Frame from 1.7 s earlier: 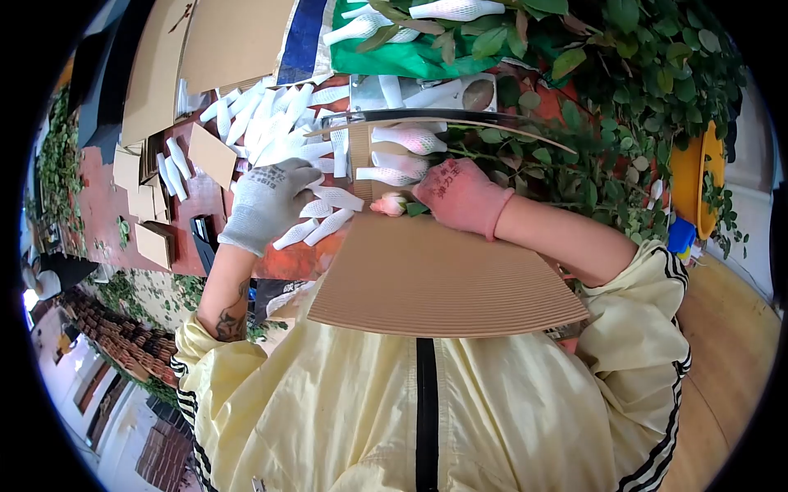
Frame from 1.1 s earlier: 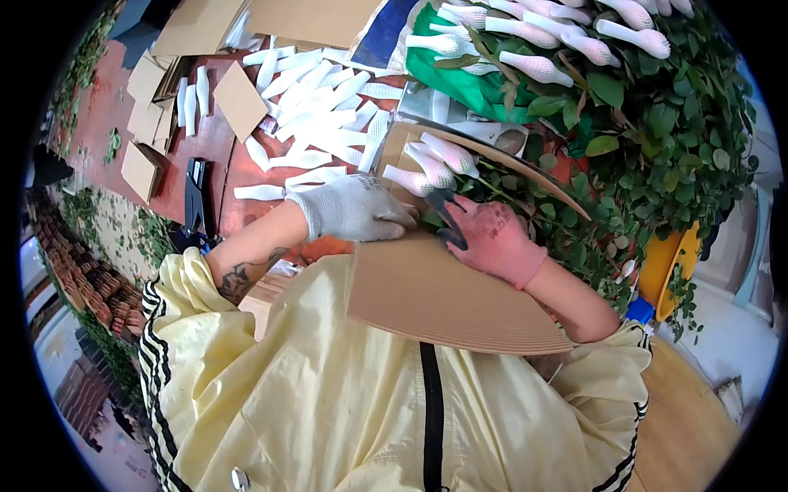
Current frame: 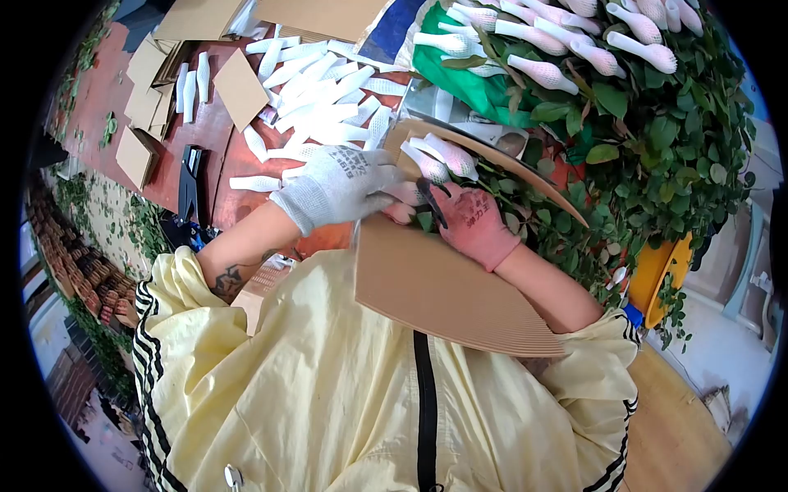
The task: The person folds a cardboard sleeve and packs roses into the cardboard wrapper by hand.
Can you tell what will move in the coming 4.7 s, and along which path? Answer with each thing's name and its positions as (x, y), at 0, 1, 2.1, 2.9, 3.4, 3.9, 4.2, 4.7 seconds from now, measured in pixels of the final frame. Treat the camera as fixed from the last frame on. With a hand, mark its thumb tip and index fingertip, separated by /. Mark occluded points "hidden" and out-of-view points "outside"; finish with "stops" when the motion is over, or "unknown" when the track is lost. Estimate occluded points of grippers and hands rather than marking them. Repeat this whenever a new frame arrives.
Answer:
pink rose: (428, 165) (431, 168) (411, 172) (412, 173) (409, 174) hidden hidden hidden
pink rose: (456, 159) (456, 159) (456, 159) (456, 159) (456, 159) (452, 154) (433, 172) (409, 155)
left hand: (391, 203)/(398, 193) (404, 208)/(417, 195) (392, 212)/(411, 196) (373, 168)/(380, 160) (385, 202)/(404, 198) (392, 203)/(413, 190) (390, 206)/(407, 195) (389, 210)/(409, 199)
right hand: (443, 215)/(434, 187) (446, 216)/(436, 196) (444, 201)/(439, 174) (440, 199)/(440, 173) (442, 198)/(437, 173) (468, 200)/(481, 160) (457, 198)/(462, 164) (440, 184)/(430, 163)

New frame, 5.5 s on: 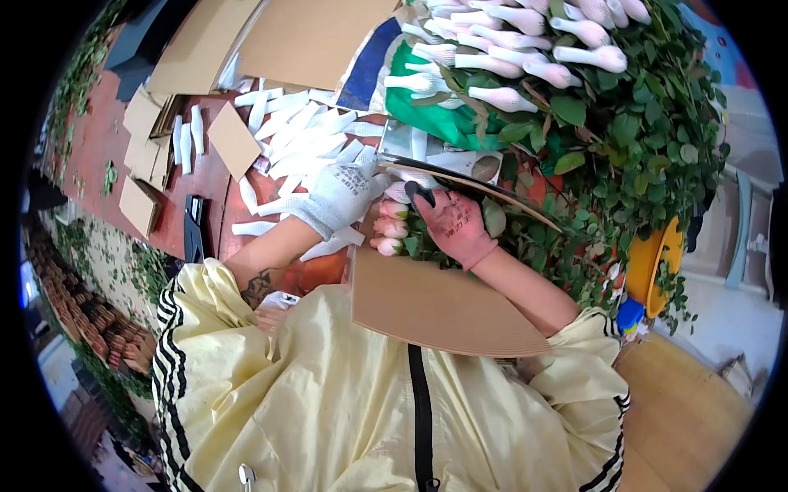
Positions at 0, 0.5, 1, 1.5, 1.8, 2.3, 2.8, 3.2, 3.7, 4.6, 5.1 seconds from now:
pink rose: hidden hidden hidden (415, 183) (410, 182) (400, 179) (398, 179) (400, 178) (398, 176) (396, 176) (403, 179)
left hand: (371, 191)/(383, 172) (359, 188)/(364, 180) (395, 225)/(410, 202) (395, 236)/(403, 206) (385, 241)/(401, 208) (384, 241)/(402, 205) (373, 197)/(380, 170) (370, 176)/(370, 170) (347, 167)/(352, 158) (395, 249)/(414, 203) (386, 253)/(401, 205)
right hand: (431, 213)/(416, 194) (429, 209)/(414, 188) (430, 210)/(419, 192) (442, 203)/(437, 182) (439, 195)/(434, 178) (427, 191)/(426, 175) (430, 199)/(419, 180) (437, 197)/(422, 178) (434, 200)/(421, 180) (431, 196)/(425, 182) (436, 196)/(434, 180)

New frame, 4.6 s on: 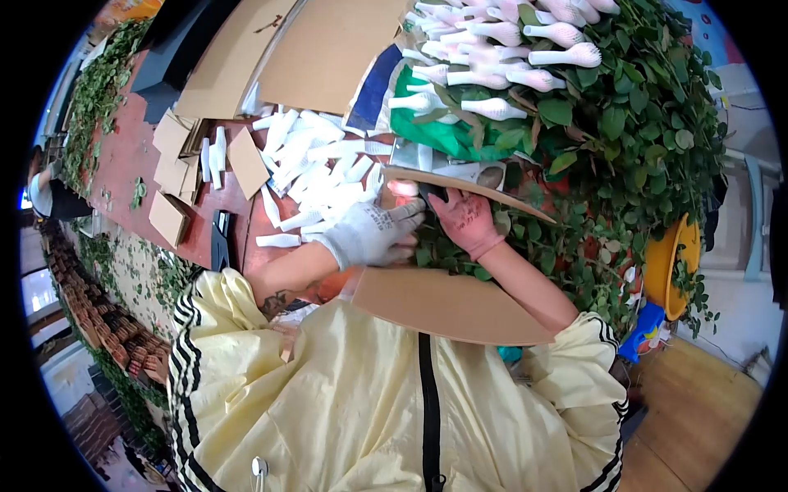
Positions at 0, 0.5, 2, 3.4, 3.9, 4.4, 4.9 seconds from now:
large corrugated cardboard sheet: (326, 59) (326, 59) (326, 59) (326, 59) (335, 26) (348, 14) (519, 33)
left hand: (404, 255)/(421, 212) (397, 259)/(410, 215) (394, 224)/(393, 217) (293, 103)/(302, 62) (279, 62)/(290, 41) (288, 95)/(298, 86) (303, 72)/(336, 42)
right hand: (438, 206)/(431, 193) (442, 205)/(439, 191) (433, 237)/(436, 222) (465, 266)/(449, 243) (499, 254)/(486, 232) (499, 260)/(486, 241) (683, 192)/(592, 137)

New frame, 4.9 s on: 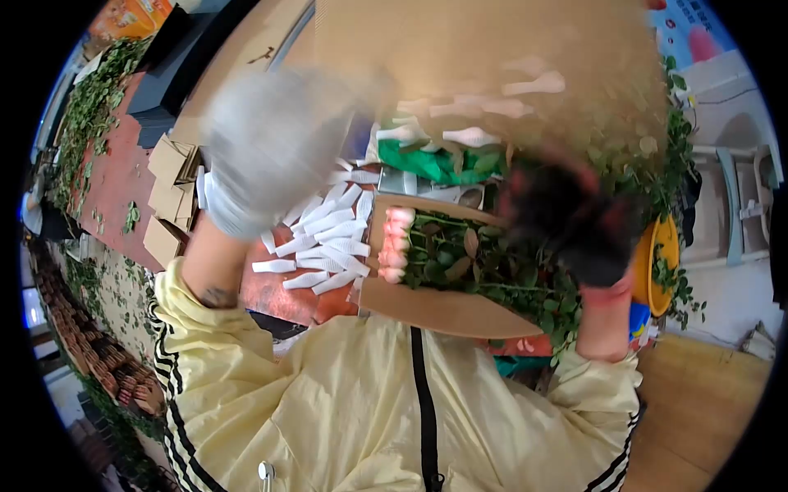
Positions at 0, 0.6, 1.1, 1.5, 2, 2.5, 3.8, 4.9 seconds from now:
large corrugated cardboard sheet: (492, 74) (567, 189) (465, 170) (510, 216) (508, 219) (512, 222) (519, 213) (474, 185)
small cardboard strip: hidden hidden hidden (166, 161) (166, 161) (161, 160) (296, 188) (401, 254)
left hand: (324, 109)/(354, 86) (370, 264)/(369, 240) (381, 257)/(372, 268) (337, 247)/(342, 231) (205, 206)/(194, 201) (178, 175)/(155, 158) (216, 166)/(212, 149) (375, 228)/(365, 230)
right hand: (634, 187)/(554, 154) (554, 251)/(575, 217) (441, 290)/(427, 264) (421, 280)/(401, 260) (426, 284)/(413, 268) (426, 284)/(412, 267) (415, 270)/(396, 243) (413, 261)/(402, 232)

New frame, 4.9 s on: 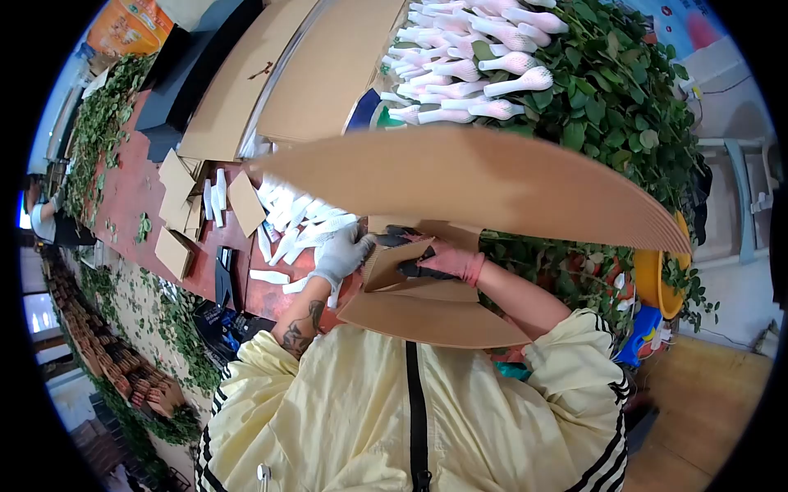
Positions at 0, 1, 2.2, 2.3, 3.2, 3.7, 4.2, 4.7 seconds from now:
large corrugated cardboard sheet: (468, 191) (435, 183) (456, 183) (455, 183) (457, 164) (453, 158) (433, 169) (443, 194)
small cardboard strip: (396, 262) (438, 259) (425, 261) (423, 259) (423, 256) (435, 251) (452, 246) (446, 249)
left hand: (372, 236)/(363, 238) (406, 212)/(406, 199) (376, 262)/(367, 270) (375, 263)/(363, 272) (373, 264)/(358, 272) (368, 264)/(355, 269) (435, 236)/(438, 196) (455, 209)/(427, 210)
right hand: (408, 268)/(398, 240) (447, 262)/(434, 242) (437, 250)/(437, 243) (434, 248)/(431, 243) (412, 275)/(424, 247) (403, 282)/(401, 241) stops

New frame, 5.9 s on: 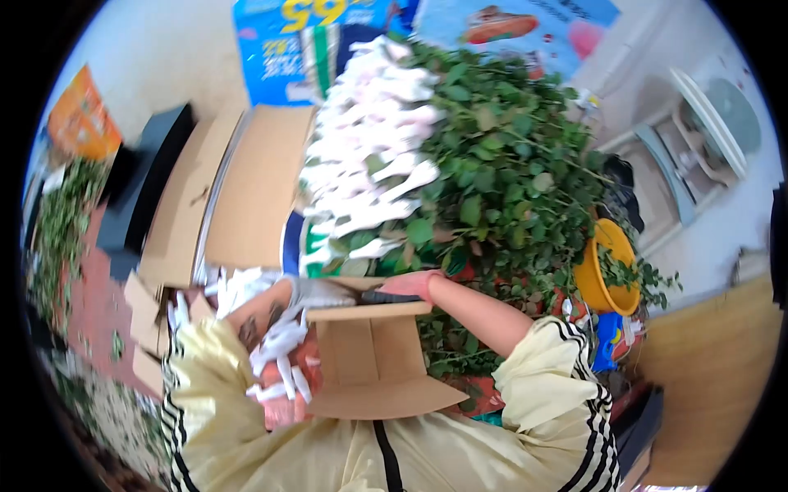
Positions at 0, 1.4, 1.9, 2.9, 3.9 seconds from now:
large corrugated cardboard sheet: (369, 320) (382, 305) stops
bunch of roses in white foam sleeves: hidden (489, 66) (471, 50) (525, 35) (596, 44)
left hand: (353, 303)/(362, 297) (466, 49)/(469, 55) (457, 58)/(449, 53) (466, 60)/(460, 66) (445, 160)/(441, 143)
right hand: (376, 306)/(376, 308) (522, 95)/(522, 69) (498, 73)/(498, 50) (539, 62)/(543, 45) (600, 71)/(606, 55)

